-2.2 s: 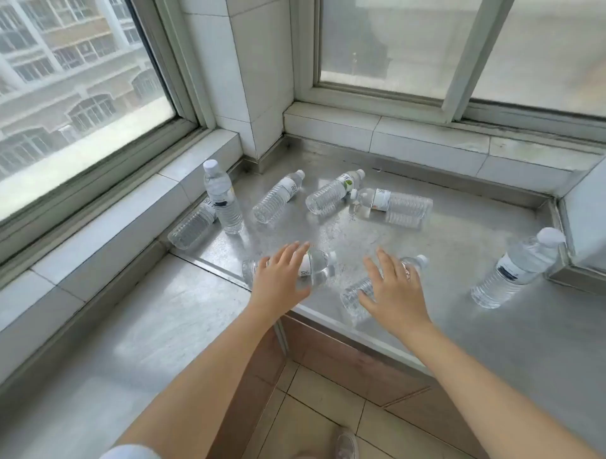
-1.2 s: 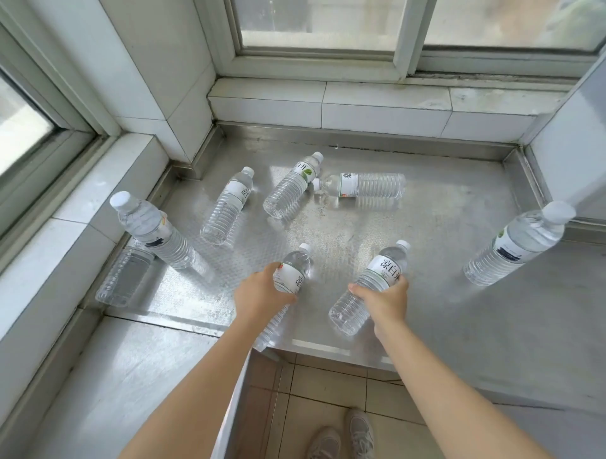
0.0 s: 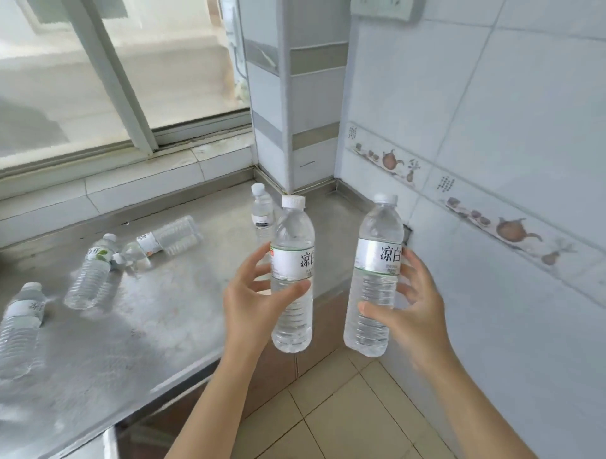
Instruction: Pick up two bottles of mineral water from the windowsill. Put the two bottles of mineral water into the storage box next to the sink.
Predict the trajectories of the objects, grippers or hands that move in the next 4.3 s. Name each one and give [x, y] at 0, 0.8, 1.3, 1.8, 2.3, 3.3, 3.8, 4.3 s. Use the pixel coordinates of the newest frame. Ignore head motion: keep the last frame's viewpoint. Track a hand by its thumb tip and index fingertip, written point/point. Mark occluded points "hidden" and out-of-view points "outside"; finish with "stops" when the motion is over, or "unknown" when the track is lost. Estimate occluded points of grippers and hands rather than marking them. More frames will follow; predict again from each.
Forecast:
clear water bottle with white label: [293, 279] outside outside hidden hidden hidden hidden hidden
clear water bottle with white label: [375, 278] outside hidden hidden hidden hidden hidden hidden
left hand: [308, 286]/[274, 241] outside unknown

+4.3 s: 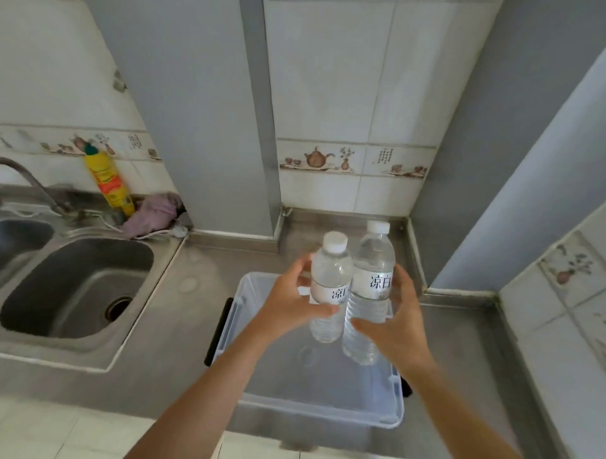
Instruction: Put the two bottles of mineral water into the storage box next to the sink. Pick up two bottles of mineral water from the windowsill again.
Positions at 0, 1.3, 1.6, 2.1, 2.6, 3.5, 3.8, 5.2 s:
left hand: [337, 309]/[324, 259] [342, 308]/[338, 265] [371, 320]/[373, 285] outside unknown
right hand: [350, 319]/[386, 264] [363, 308]/[386, 281] [422, 351]/[446, 328] outside unknown

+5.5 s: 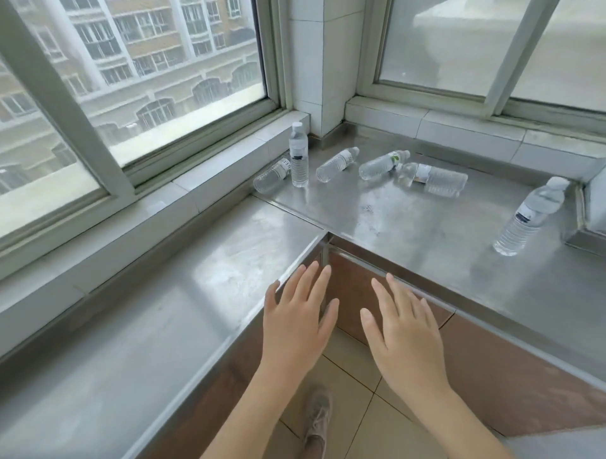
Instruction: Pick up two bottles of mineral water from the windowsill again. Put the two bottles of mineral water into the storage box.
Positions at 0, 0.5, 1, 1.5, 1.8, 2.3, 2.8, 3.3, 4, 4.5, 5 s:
water bottle with dark picture on label: [299, 156] [299, 156] [299, 156] [296, 156] [300, 154] [294, 148] [267, 140] [168, 191] hidden hidden hidden
water bottle with orange logo on label: [337, 165] [337, 165] [337, 165] [337, 164] [337, 166] [331, 156] [304, 125] [215, 148] outside hidden hidden
left hand: [332, 299]/[325, 271] [328, 193]/[323, 176] [312, 161]/[286, 149] [308, 164]/[290, 156] [313, 160]/[294, 155] [308, 151]/[288, 150] [283, 144]/[254, 141] [196, 189]/[145, 195] unknown
right hand: [368, 311]/[376, 284] [353, 192]/[361, 189] [333, 163]/[336, 155] [329, 166]/[347, 165] [323, 162]/[348, 163] [323, 159]/[335, 150] [302, 138]/[308, 113] [226, 178]/[213, 120] outside unknown

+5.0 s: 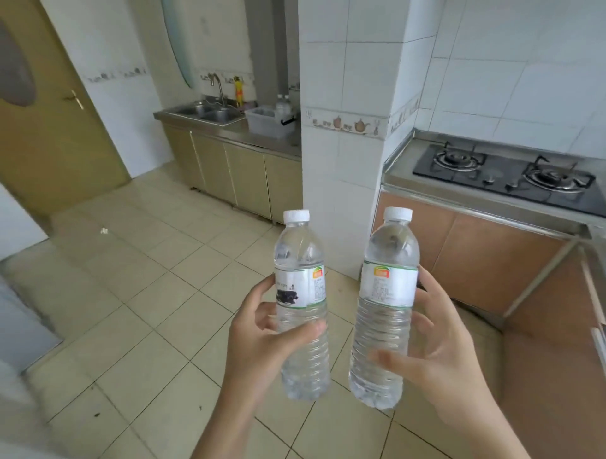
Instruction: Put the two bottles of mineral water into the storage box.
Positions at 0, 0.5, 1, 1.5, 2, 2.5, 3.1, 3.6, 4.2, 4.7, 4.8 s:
water bottle with dark picture on label: [301, 306] [266, 180] [260, 134] [232, 108] [236, 98] [248, 86] [268, 88] [275, 101] stops
water bottle with orange logo on label: [385, 309] [307, 175] [285, 124] [251, 100] [251, 92] [263, 85] [275, 91] [280, 96] [279, 102] stops
left hand: [320, 331]/[284, 276] [277, 189]/[255, 171] [270, 138]/[248, 128] [239, 114]/[226, 103] [242, 103]/[233, 94] [253, 90]/[246, 85] [270, 97]/[269, 88] [275, 110]/[276, 102] stops
right hand: [371, 366]/[409, 268] [305, 215]/[321, 164] [287, 152]/[290, 117] [251, 120]/[259, 99] [251, 107]/[259, 92] [261, 100]/[271, 85] [271, 105]/[286, 92] [277, 110]/[286, 98] [276, 115]/[284, 101] stops

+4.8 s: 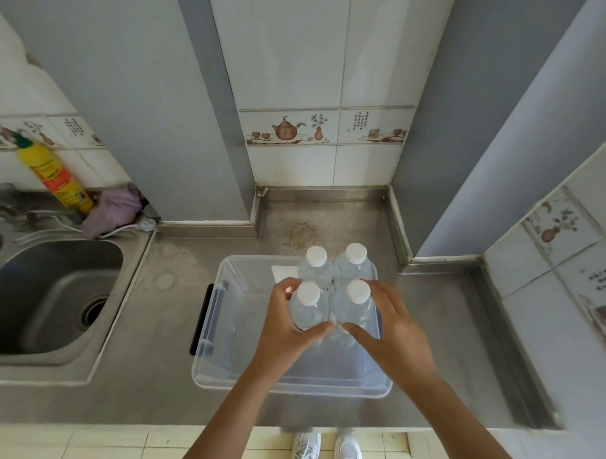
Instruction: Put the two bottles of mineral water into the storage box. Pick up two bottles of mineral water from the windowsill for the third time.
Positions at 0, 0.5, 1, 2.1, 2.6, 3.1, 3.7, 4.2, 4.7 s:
water bottle with dark picture on label: [309, 311] [308, 334] [308, 368] hidden hidden hidden hidden hidden hidden
water bottle with orange logo on label: [351, 311] [360, 333] [360, 333] hidden hidden hidden hidden hidden hidden
left hand: [333, 327]/[304, 284] [346, 330]/[333, 298] [424, 458]/[417, 387] unknown
right hand: [342, 329]/[362, 285] [398, 340]/[404, 313] outside unknown

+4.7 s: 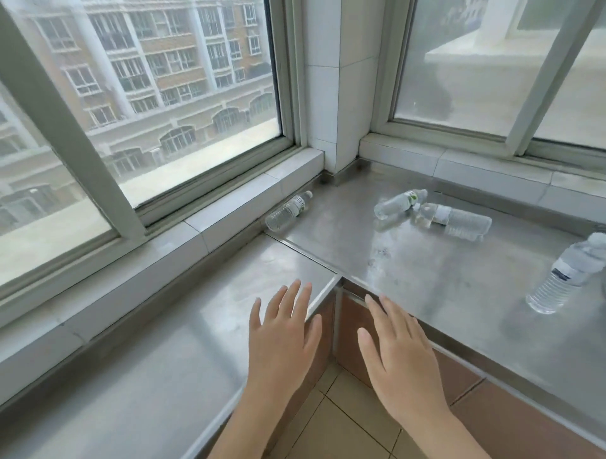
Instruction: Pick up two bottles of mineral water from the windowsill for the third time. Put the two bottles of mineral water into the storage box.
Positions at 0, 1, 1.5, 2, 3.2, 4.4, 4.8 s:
water bottle with green leaf label: [289, 211] [291, 206] [306, 216] [339, 214] [348, 199] [288, 191] [186, 322]
water bottle with green leaf label: [400, 204] [400, 204] [400, 204] [400, 204] [389, 213] [345, 174] [266, 265]
left hand: [315, 313]/[307, 281] [293, 216]/[294, 203] [309, 220]/[303, 204] [349, 214]/[339, 206] [358, 199]/[342, 192] [322, 199]/[269, 172] [252, 313]/[128, 314]
right hand: [365, 328]/[368, 298] [322, 197]/[325, 197] [348, 200]/[351, 198] [384, 204]/[391, 197] [381, 213]/[391, 200] [344, 206]/[343, 145] [279, 313]/[244, 225]

